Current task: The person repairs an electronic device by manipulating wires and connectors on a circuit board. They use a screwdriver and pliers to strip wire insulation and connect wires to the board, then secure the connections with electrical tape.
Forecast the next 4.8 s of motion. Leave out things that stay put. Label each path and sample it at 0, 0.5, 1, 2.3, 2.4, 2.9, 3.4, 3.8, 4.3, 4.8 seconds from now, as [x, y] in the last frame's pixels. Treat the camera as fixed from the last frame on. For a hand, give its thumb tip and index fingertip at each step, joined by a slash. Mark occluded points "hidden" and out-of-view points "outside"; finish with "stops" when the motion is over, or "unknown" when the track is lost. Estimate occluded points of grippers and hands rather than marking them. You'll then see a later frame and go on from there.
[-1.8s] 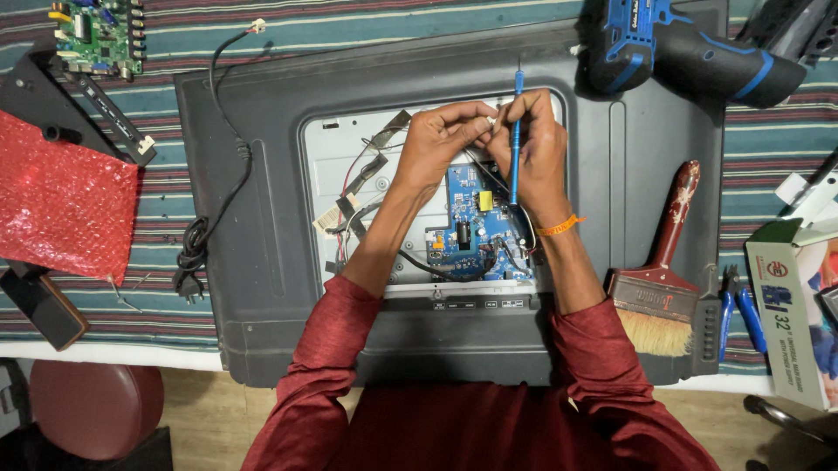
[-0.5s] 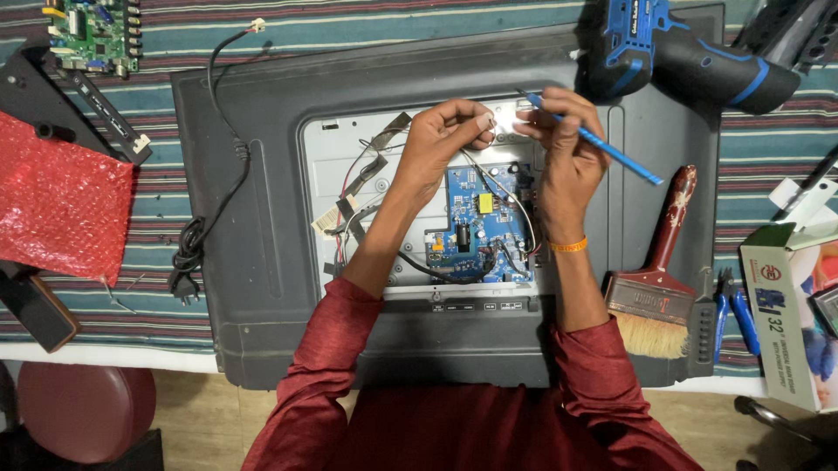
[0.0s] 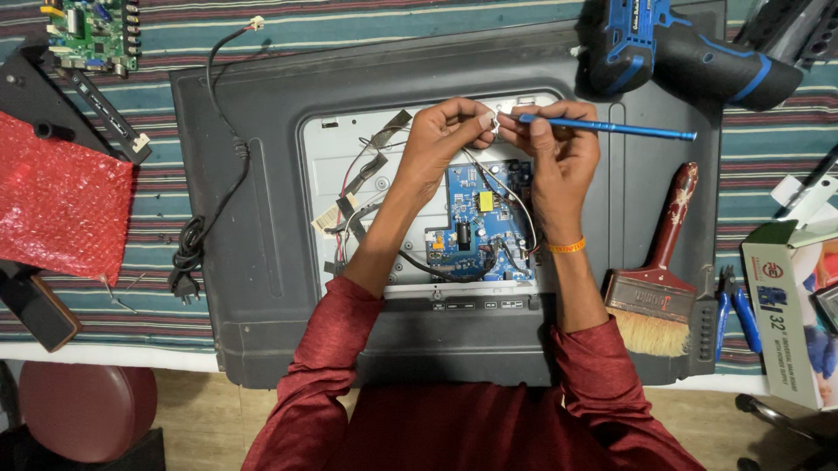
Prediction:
blue precision screwdriver: [602, 127] [599, 127] [596, 127] [599, 95] [600, 95] [601, 126] [532, 138] stops
paintbrush with red handle: [656, 281] [656, 281] [656, 281] [676, 279] [679, 278] [673, 275] stops
right hand: [538, 118]/[546, 111] [532, 121]/[540, 114] [530, 122]/[538, 114] [539, 116]/[540, 111] [538, 116]/[540, 113] [558, 99]/[552, 84] [500, 118]/[501, 120] stops

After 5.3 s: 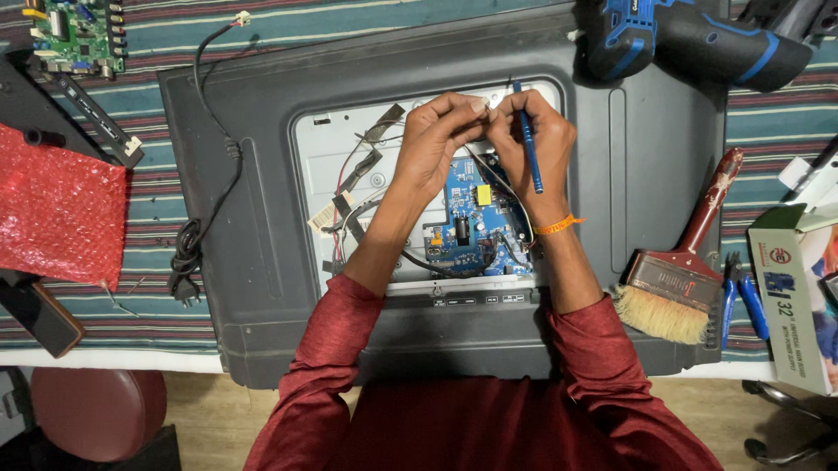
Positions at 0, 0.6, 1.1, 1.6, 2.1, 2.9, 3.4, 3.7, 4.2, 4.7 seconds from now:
blue precision screwdriver: [526, 135] [528, 134] [528, 134] [524, 135] [532, 132] [529, 132] [523, 137] [519, 142] [515, 149] [581, 181]
thin wires with white connector: [486, 109] [487, 109] [487, 108] [485, 108] [490, 110] [489, 110] [487, 114] [485, 116] [487, 116] [492, 125]
right hand: [495, 109]/[502, 112] [495, 110]/[503, 115] [498, 110]/[502, 110] [496, 110]/[497, 110] [500, 109]/[499, 107] [501, 111]/[499, 110] [497, 113]/[499, 113] [492, 117]/[497, 114] [501, 127]/[511, 117] [618, 191]/[603, 165]

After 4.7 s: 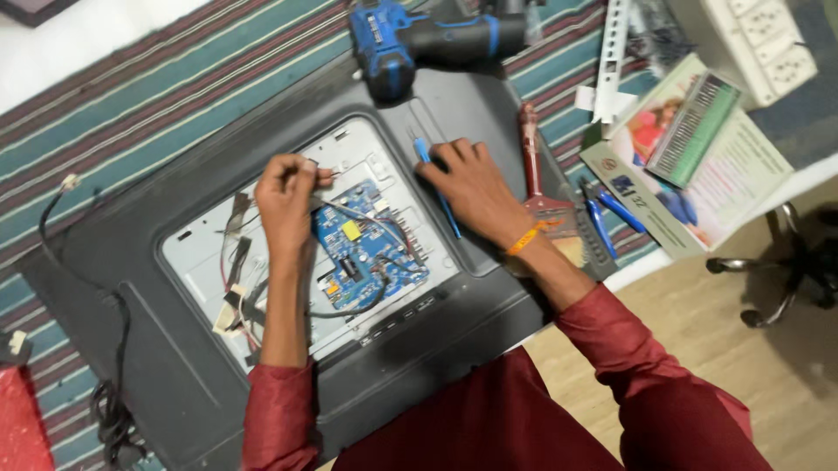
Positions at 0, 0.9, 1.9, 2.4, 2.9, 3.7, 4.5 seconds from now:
blue precision screwdriver: [436, 184] [440, 161] stops
blue-handled cutting pliers: [605, 213] [636, 185] [365, 135] [341, 136] [344, 134] [346, 153] [347, 161]
thin wires with white connector: [322, 174] [352, 185] [324, 167] [320, 169] [327, 164] [323, 145] [327, 148]
left hand: [312, 161]/[313, 162] [356, 188]/[356, 172] [326, 172]/[324, 159] [319, 182]/[312, 166] [323, 173]/[330, 167] [313, 153]/[322, 140] [321, 154]/[330, 141]
right hand: [444, 182]/[422, 167] [637, 195]/[643, 193] [362, 162]/[367, 139] [328, 166]/[326, 139] [330, 162]/[328, 134] [365, 172]/[339, 127] [362, 174]/[337, 134]

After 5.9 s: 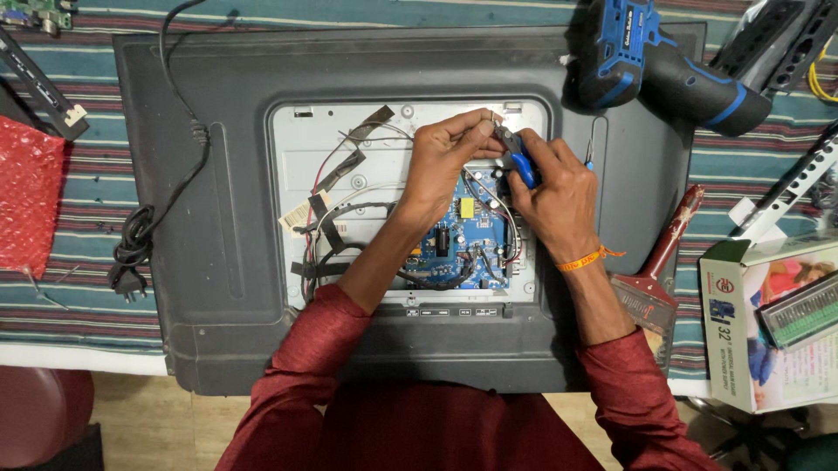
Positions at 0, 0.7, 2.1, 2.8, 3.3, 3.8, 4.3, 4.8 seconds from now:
blue precision screwdriver: [588, 170] [588, 170] [542, 139] hidden hidden [574, 158] [573, 152] [597, 133]
blue-handled cutting pliers: [520, 158] [625, 167] [635, 175] stops
left hand: [487, 126]/[499, 116] [482, 123]/[497, 124] [489, 130]/[500, 140] [489, 130]/[496, 137] [484, 126]/[496, 137] [484, 127]/[499, 135] [487, 131]/[501, 138] [493, 135]/[505, 141]
right hand: [512, 175]/[523, 132] [601, 172]/[639, 147] [543, 149]/[538, 132] [514, 135]/[512, 119] [505, 139]/[507, 124] [503, 140]/[505, 124] [506, 141]/[506, 126] [553, 131]/[560, 117]

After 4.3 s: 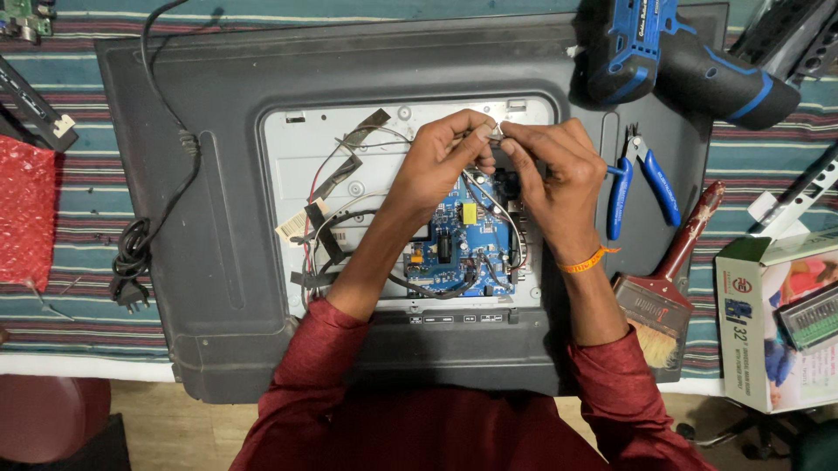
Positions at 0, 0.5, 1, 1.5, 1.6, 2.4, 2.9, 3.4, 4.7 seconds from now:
blue precision screwdriver: [576, 160] [600, 141] hidden hidden hidden hidden hidden [546, 144] [557, 164]
thin wires with white connector: [495, 132] [498, 131] [498, 136] [505, 150] [498, 139] [499, 141] [500, 133] [505, 135] [509, 118]
left hand: [487, 130]/[503, 136] [493, 134]/[507, 140] [491, 133]/[506, 139] [496, 145]/[508, 150] [492, 141]/[505, 146] [490, 140]/[506, 140] [490, 135]/[502, 136] [497, 139]/[494, 117] [497, 129]/[502, 111]
right hand: [506, 141]/[507, 126] [557, 132]/[564, 118] [512, 144]/[516, 132] [540, 126]/[547, 118] [561, 125]/[569, 112] [511, 147]/[517, 136] [553, 126]/[559, 117] [508, 143]/[516, 128] [505, 126]/[519, 133]

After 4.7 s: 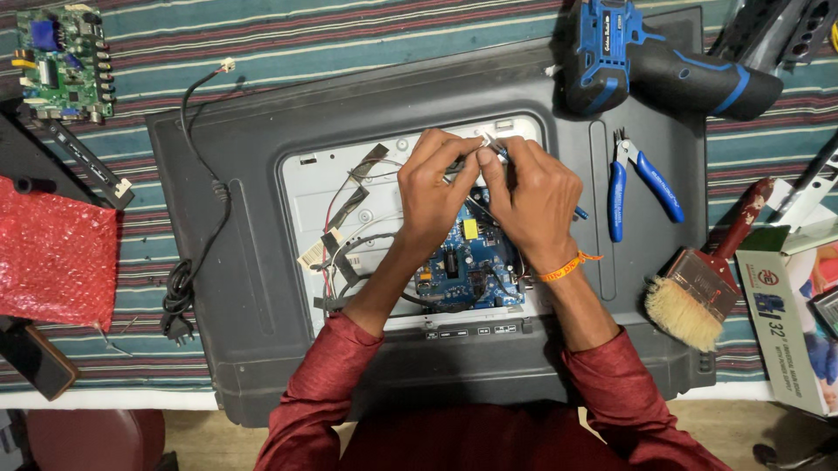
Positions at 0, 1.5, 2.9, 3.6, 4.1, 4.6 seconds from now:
blue precision screwdriver: [540, 179] [554, 183] [560, 192] [571, 195] [583, 190] [569, 198]
thin wires with white connector: [486, 143] [487, 151] [495, 155] stops
left hand: [477, 154]/[478, 137] [477, 159]/[481, 142] [485, 162]/[488, 148] stops
right hand: [482, 150]/[498, 155] [498, 158]/[499, 134] [503, 164]/[512, 148] [507, 168]/[515, 149] [526, 154]/[535, 141] [509, 171]/[518, 153]

